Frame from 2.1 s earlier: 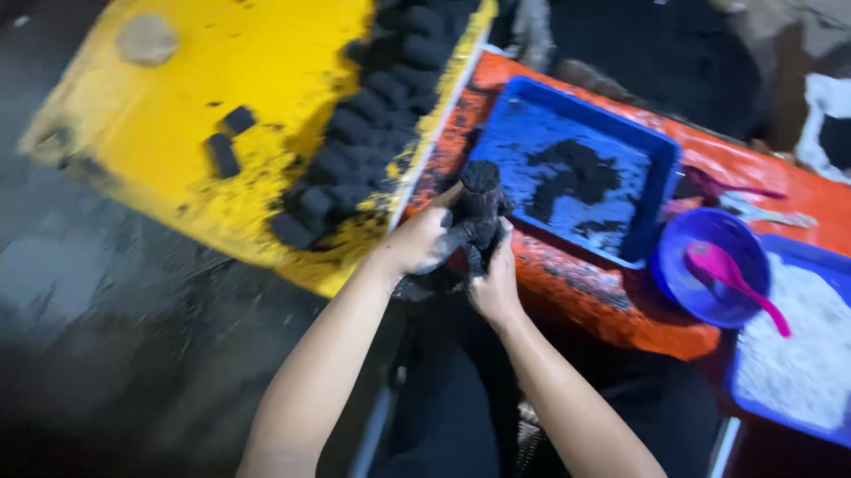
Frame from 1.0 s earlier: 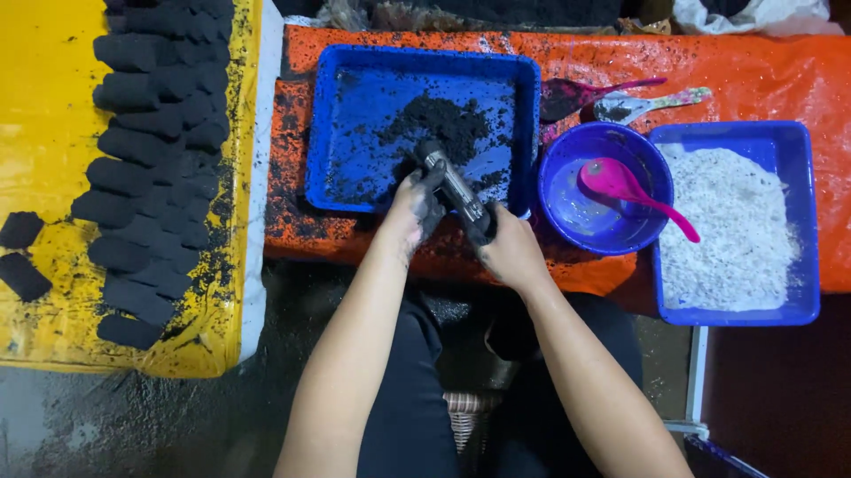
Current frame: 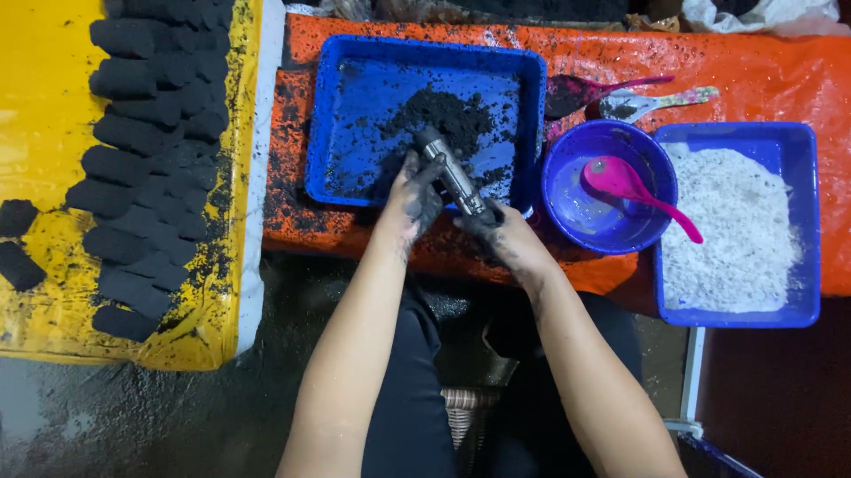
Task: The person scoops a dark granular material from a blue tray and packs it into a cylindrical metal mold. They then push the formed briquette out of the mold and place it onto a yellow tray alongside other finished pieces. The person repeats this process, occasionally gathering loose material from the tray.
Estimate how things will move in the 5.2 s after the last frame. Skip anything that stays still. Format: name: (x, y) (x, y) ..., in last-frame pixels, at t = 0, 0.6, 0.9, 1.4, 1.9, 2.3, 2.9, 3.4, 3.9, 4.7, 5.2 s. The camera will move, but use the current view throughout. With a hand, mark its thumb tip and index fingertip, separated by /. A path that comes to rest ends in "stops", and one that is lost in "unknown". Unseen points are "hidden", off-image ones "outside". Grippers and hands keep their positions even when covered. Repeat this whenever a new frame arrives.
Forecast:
cylindrical metal mold: (452, 177) (465, 183) (504, 166) (495, 160) (433, 115) (434, 120) (347, 87) (351, 89) (364, 111) (357, 121) (357, 121)
black plunger rod: (485, 220) (498, 222) (523, 208) (510, 205) (492, 188) (491, 191) (472, 192) (330, 173) (332, 121) stops
crumbly black charcoal plug: (425, 137) (408, 136) (403, 131) (406, 131) (406, 131) (406, 131) (406, 131) (406, 131) (406, 131) hidden hidden
heap of dark charcoal mixture: (441, 118) (441, 118) (441, 118) (441, 118) (441, 118) (441, 118) (441, 118) (441, 118) (441, 118) (429, 128) (423, 125)
left hand: (456, 150)/(441, 141) (406, 135)/(403, 137) (411, 145)/(393, 123) (501, 158)/(496, 167) (441, 117)/(436, 123) (437, 120)/(436, 126) (351, 91)/(352, 100) (351, 112)/(340, 106) (383, 129)/(387, 123) (420, 150)/(403, 113) (400, 148)/(416, 132)
right hand: (455, 219)/(465, 221) (474, 234)/(481, 223) (499, 215)/(511, 211) (494, 207)/(506, 199) (486, 238)/(502, 221) (483, 239)/(495, 234) (457, 232)/(468, 232) (338, 205)/(341, 162) (477, 197)/(477, 188) (434, 109)/(439, 87) (443, 147)/(426, 119)

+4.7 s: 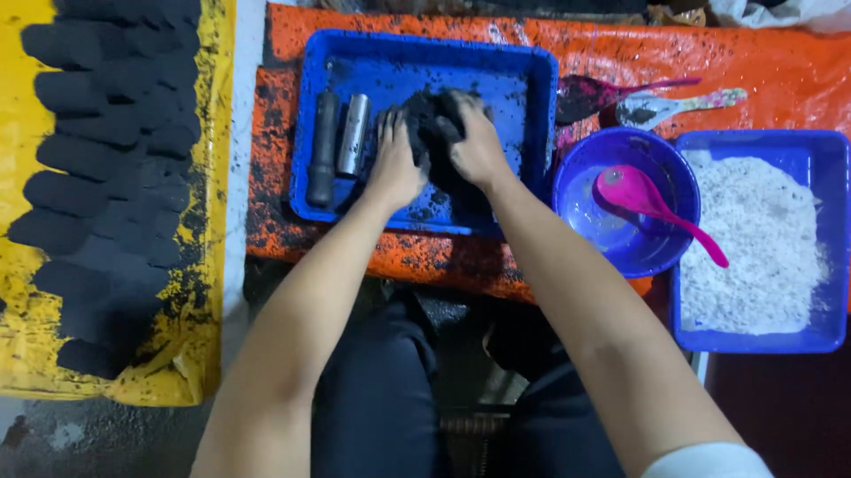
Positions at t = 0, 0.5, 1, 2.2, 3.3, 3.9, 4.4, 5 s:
heap of dark charcoal mixture: (431, 129) (423, 124) (429, 125) (433, 113) (435, 138) (437, 123) (415, 136) (422, 129)
left hand: (421, 157)/(403, 115) (399, 154)/(417, 136) (407, 155)/(414, 100) (437, 117)/(422, 102) (425, 165)/(429, 120) (413, 157)/(420, 118) (396, 201)/(386, 137) (395, 188)/(390, 113)
right hand: (437, 112)/(443, 87) (447, 153)/(429, 122) (438, 122)/(432, 91) (440, 120)/(452, 96) (463, 173)/(443, 118) (457, 128)/(454, 88) (434, 165)/(411, 122) (457, 160)/(423, 93)

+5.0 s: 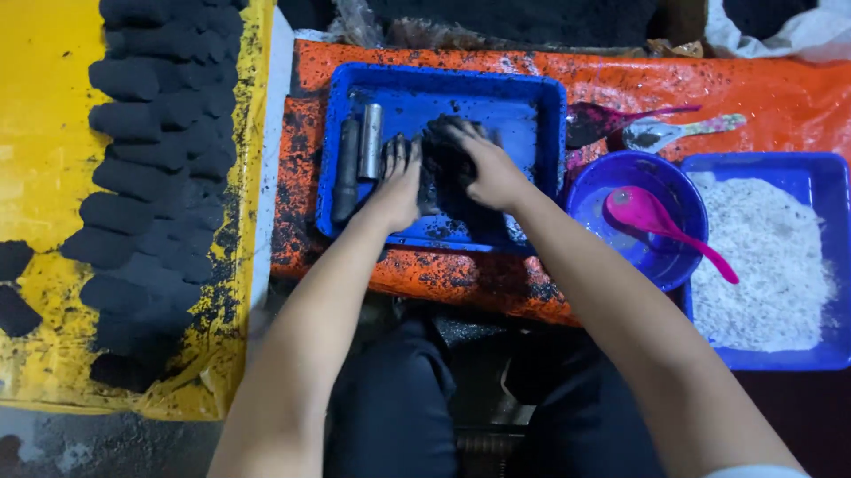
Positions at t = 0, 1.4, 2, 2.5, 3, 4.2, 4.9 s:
heap of dark charcoal mixture: (444, 157) (436, 158) (452, 157) (451, 174) (456, 176) (440, 170) (445, 166)
left hand: (417, 211)/(413, 142) (468, 213)/(424, 144) (467, 226)/(440, 151) (460, 231)/(447, 165) (423, 228)/(433, 148) (422, 210)/(419, 148) (427, 172)/(449, 161)
right hand: (476, 185)/(445, 124) (427, 146)/(425, 120) (485, 169)/(477, 117) (505, 191)/(510, 194) (519, 211)/(509, 202) (443, 210)/(444, 145) (479, 196)/(446, 155)

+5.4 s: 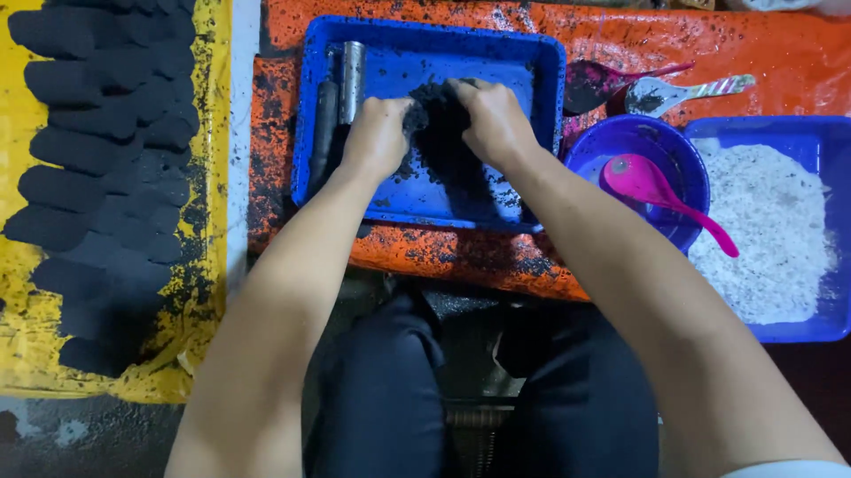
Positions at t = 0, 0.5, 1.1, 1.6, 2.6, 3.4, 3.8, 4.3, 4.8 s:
heap of dark charcoal mixture: (433, 117) (434, 116) (434, 116) (431, 114) (436, 130) (439, 121) (448, 124) (438, 129) (431, 136)
left hand: (387, 127)/(413, 100) (427, 130)/(437, 110) (417, 123)/(427, 122) (406, 127)/(417, 88) (418, 152)/(379, 119) (424, 134)/(425, 133) (436, 128)/(442, 117) (433, 174)/(434, 153) (246, 332)/(248, 298)
right hand: (484, 123)/(452, 79) (469, 132)/(457, 118) (456, 144)/(449, 118) (467, 152)/(443, 96) (443, 84)/(445, 58) (456, 117)/(462, 121) (464, 132)/(467, 101) (468, 171)/(470, 134) (474, 202)/(468, 184)

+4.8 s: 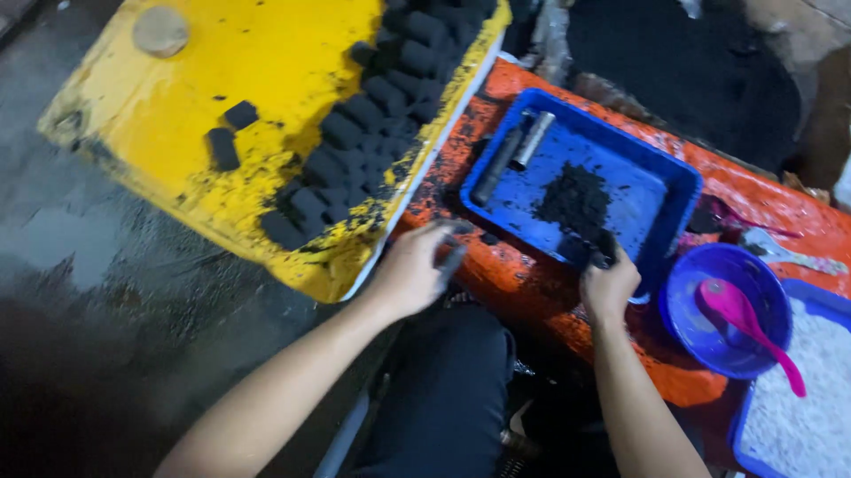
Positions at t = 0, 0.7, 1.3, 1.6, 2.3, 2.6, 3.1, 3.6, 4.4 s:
short black briquette: (241, 116) (241, 116) (241, 116) (241, 116) (314, 62) (338, 79) (352, 75) (320, 77) (320, 77)
black cylindrical briquette: (223, 150) (225, 145) (225, 143) (222, 144) (233, 117) (238, 105) (238, 105) (243, 98) (252, 88)
left hand: (464, 248)/(468, 230) (189, 157)/(166, 147) (214, 154)/(211, 158) (211, 156)/(198, 152) (287, 62)/(305, 45) (315, 71)/(335, 63) (331, 74)/(354, 63) (291, 77)/(266, 37) (242, 103)/(246, 76)
right hand: (602, 256)/(600, 242) (588, 260)/(593, 238) stops

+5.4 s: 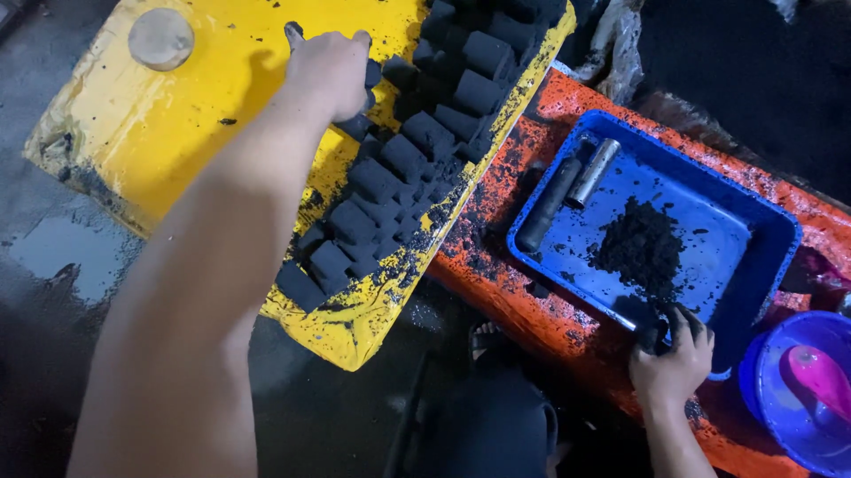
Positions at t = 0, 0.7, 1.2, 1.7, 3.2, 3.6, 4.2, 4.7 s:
short black briquette: (352, 125) (352, 125) (352, 125) (352, 125) (370, 109) stops
black cylindrical briquette: (370, 73) (376, 94) (380, 92) stops
left hand: (350, 84)/(363, 45) (337, 84)/(373, 44) (366, 83)/(354, 38) (299, 134)/(328, 81) (331, 122)/(361, 68) (307, 134)/(338, 66) (548, 263)/(570, 234) (623, 287)/(618, 253)
right hand: (656, 327)/(670, 304) (654, 325)/(670, 302) (656, 324)/(671, 302) (656, 329)/(669, 303) (657, 327)/(672, 303) (661, 327)/(675, 302) (701, 315)/(715, 287) (694, 333)/(718, 290)

